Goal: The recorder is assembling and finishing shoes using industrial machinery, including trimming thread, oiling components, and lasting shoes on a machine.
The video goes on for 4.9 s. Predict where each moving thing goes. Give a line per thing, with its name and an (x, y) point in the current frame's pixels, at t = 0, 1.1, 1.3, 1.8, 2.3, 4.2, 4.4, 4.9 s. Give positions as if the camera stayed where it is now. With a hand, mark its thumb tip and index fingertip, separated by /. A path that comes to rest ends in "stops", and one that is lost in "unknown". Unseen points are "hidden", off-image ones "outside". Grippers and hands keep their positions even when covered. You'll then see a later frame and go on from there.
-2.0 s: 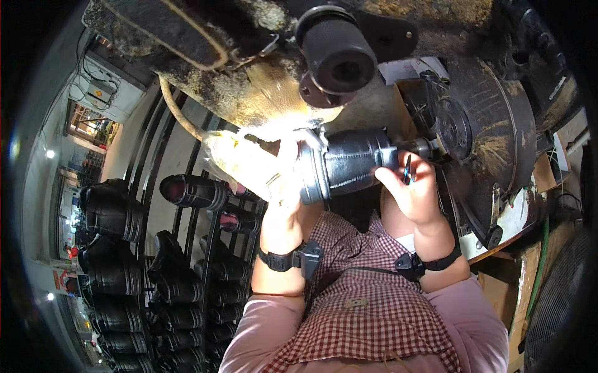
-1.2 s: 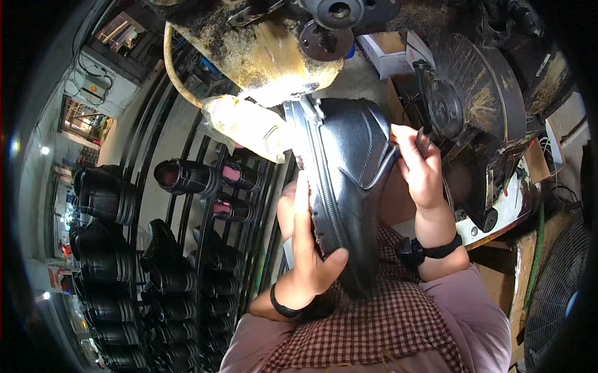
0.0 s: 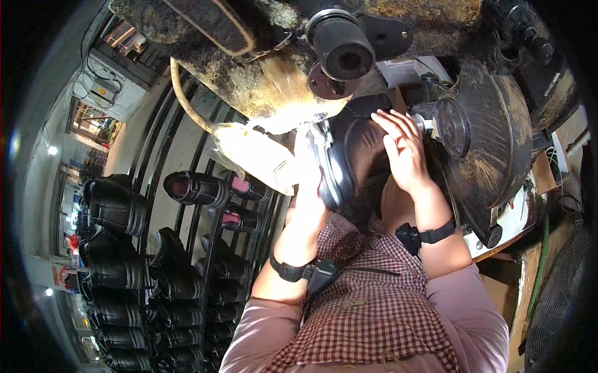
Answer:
black leather shoe: (353, 154) (365, 204) (368, 208) (354, 181) (347, 159) (128, 158) stops
black leather shoe: (196, 189) (196, 189) (196, 189) (196, 189) (196, 189) (196, 189) (199, 188) (340, 218)
blue-handled thread snips: hidden hidden hidden hidden (418, 193) (348, 225) (342, 225) (378, 210)
left hand: (306, 158)/(314, 134) (347, 210)/(314, 167) (357, 246)/(320, 189) (315, 185)/(298, 146) (302, 160)/(309, 135) (204, 178)/(188, 177) (210, 182)/(210, 197) (305, 245)/(294, 225)
right hand: (386, 135)/(376, 117) (398, 193)/(384, 165) (410, 177)/(390, 164) (407, 186)/(386, 163) (431, 172)/(417, 162) (334, 236)/(330, 211) (325, 233)/(324, 221) (360, 228)/(369, 220)

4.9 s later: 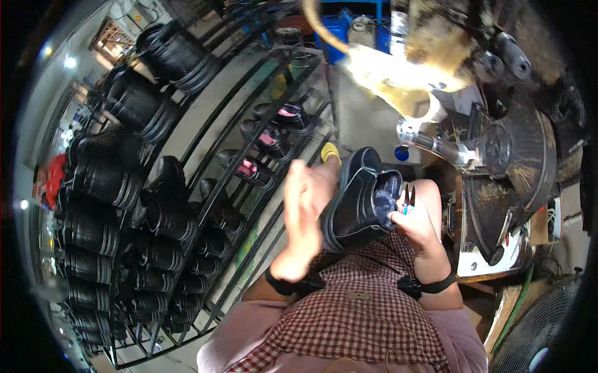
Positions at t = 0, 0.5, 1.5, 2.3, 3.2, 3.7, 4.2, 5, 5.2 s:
black leather shoe: (360, 200) (373, 154) (394, 145) (388, 171) (395, 147) (394, 142) (401, 186) (415, 180) (405, 168)
blue-handled thread snips: (408, 200) (458, 144) (455, 164) (458, 161) hidden hidden hidden hidden hidden
left hand: (339, 211)/(331, 188) (357, 144)/(344, 114) (378, 116)/(384, 99) (397, 220)/(372, 156) (397, 165)/(377, 109) (377, 100)/(391, 95) (383, 135)/(383, 101) (396, 162)/(376, 123) (383, 137)/(373, 102)
right hand: (387, 212)/(397, 208) (446, 128)/(435, 139) (431, 155)/(437, 161) (447, 153)/(439, 149) (434, 138)/(433, 114) (431, 139)/(430, 128) (434, 187)/(437, 157) (468, 189)/(447, 172) (457, 191)/(445, 166)

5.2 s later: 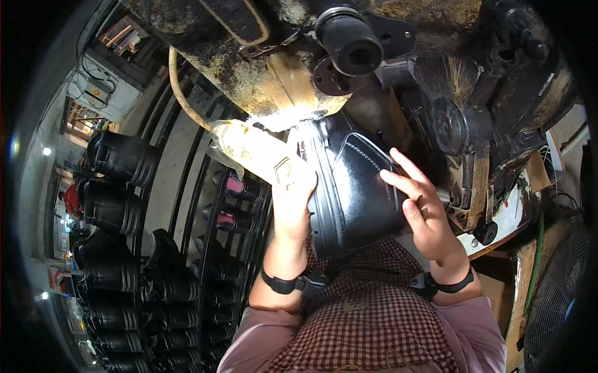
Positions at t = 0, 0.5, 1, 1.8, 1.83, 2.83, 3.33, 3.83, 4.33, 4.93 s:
black leather shoe: (353, 185) (345, 157) (335, 165) (286, 213) (273, 217) (179, 241) stops
black leather shoe: (233, 220) (233, 220) (233, 220) (233, 220) (233, 220) (248, 237) (283, 239) (301, 218) (346, 156) (342, 157)
blue-handled thread snips: hidden (396, 200) (387, 190) hidden hidden (341, 204) (334, 211) (369, 201) (397, 169) (393, 172)
left hand: (309, 171)/(297, 135) (285, 155)/(300, 134) (296, 176)/(280, 135) (265, 244)/(253, 204) (250, 244)/(244, 207) (242, 213)/(247, 224) (309, 243)/(297, 251) (278, 248)/(271, 217) (303, 176)/(294, 148) (288, 145)/(300, 126)
right hand: (407, 197)/(386, 175) (398, 177)/(390, 148) (387, 199)/(383, 188) (335, 230)/(327, 224) (328, 230)/(318, 223) (331, 211)/(331, 210) (325, 217)/(334, 223) (355, 204)/(365, 201) (375, 164)/(371, 161) (360, 177)/(365, 166)

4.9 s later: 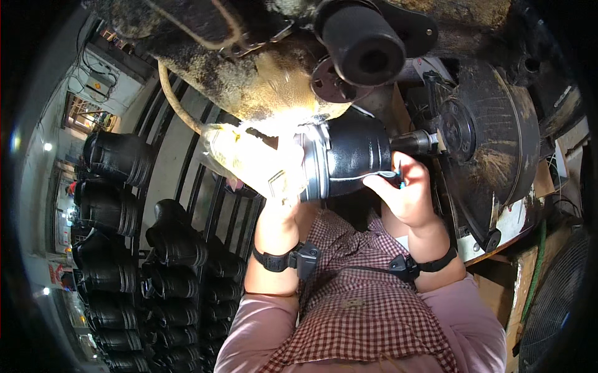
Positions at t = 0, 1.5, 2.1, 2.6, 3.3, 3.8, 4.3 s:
black leather shoe: (346, 157) (347, 174) (349, 157) (352, 174) (364, 203) (355, 189) (349, 158)
blue-handled thread snips: (399, 174) (395, 164) hidden hidden hidden hidden (395, 202)
left hand: (289, 143)/(303, 123) (323, 198)/(307, 153) (313, 166)/(309, 132) (297, 126)/(315, 112) (359, 249)/(322, 185) (309, 191)/(297, 149) (302, 144)/(293, 118)
right hand: (365, 178)/(370, 167) (396, 140)/(388, 120) (383, 132)/(373, 112) (389, 167)/(387, 153) (396, 184)/(381, 160) (401, 189)/(378, 167) (401, 178)/(390, 148)

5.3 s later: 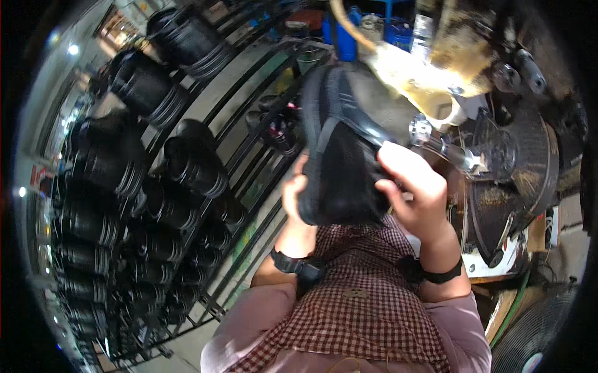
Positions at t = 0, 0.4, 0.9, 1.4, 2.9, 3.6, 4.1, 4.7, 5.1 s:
black leather shoe: (344, 149) (283, 181) (244, 173) stops
black leather shoe: (276, 132) (276, 132) (276, 132) (320, 156) (425, 139) (421, 159) (427, 162) (429, 144) (425, 137)
blue-handled thread snips: (397, 195) (379, 196) (394, 191) (389, 181) (453, 173) (460, 182) (471, 165) hidden hidden
left hand: (303, 179)/(324, 145) (262, 195)/(282, 182) (305, 170)/(302, 167) (347, 167)/(333, 173) (385, 120)/(381, 108) (375, 138)/(378, 122) (420, 201)/(392, 139) (422, 163)/(396, 107) (406, 121)/(407, 102)
right hand: (389, 177)/(392, 165) (374, 198)/(372, 183) (381, 191)/(381, 174) (377, 181)/(374, 189) (427, 170)/(433, 157) (444, 167)/(449, 175) (458, 153)/(448, 145) (445, 139)/(450, 113) (443, 130)/(441, 113)

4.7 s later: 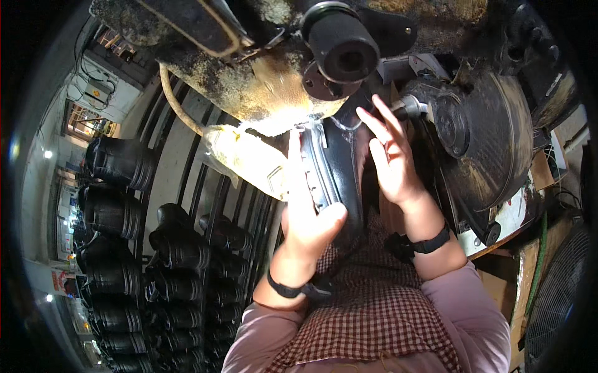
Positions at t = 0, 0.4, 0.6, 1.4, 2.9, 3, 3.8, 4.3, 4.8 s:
black leather shoe: (341, 168) (343, 156) (348, 154) (361, 203) (342, 157) (347, 158) (271, 204) (261, 209) (241, 196)
blue-handled thread snips: hidden hidden hidden hidden (426, 186) (409, 203) (342, 216) (333, 217) (348, 203)
left hand: (335, 197)/(301, 138) (308, 154)/(314, 124) (300, 138)/(317, 119) (305, 176)/(305, 128) (285, 163)/(295, 137) (291, 156)/(288, 130) (235, 240)/(236, 193) (242, 226)/(251, 207) (284, 191)/(292, 189)
right hand: (375, 139)/(365, 110) (373, 126)/(363, 109) (374, 130)/(370, 122) (395, 184)/(386, 161) (431, 178)/(418, 177) (411, 197)/(403, 191) (316, 210)/(317, 195) (330, 222)/(326, 209) (347, 208)/(346, 195)

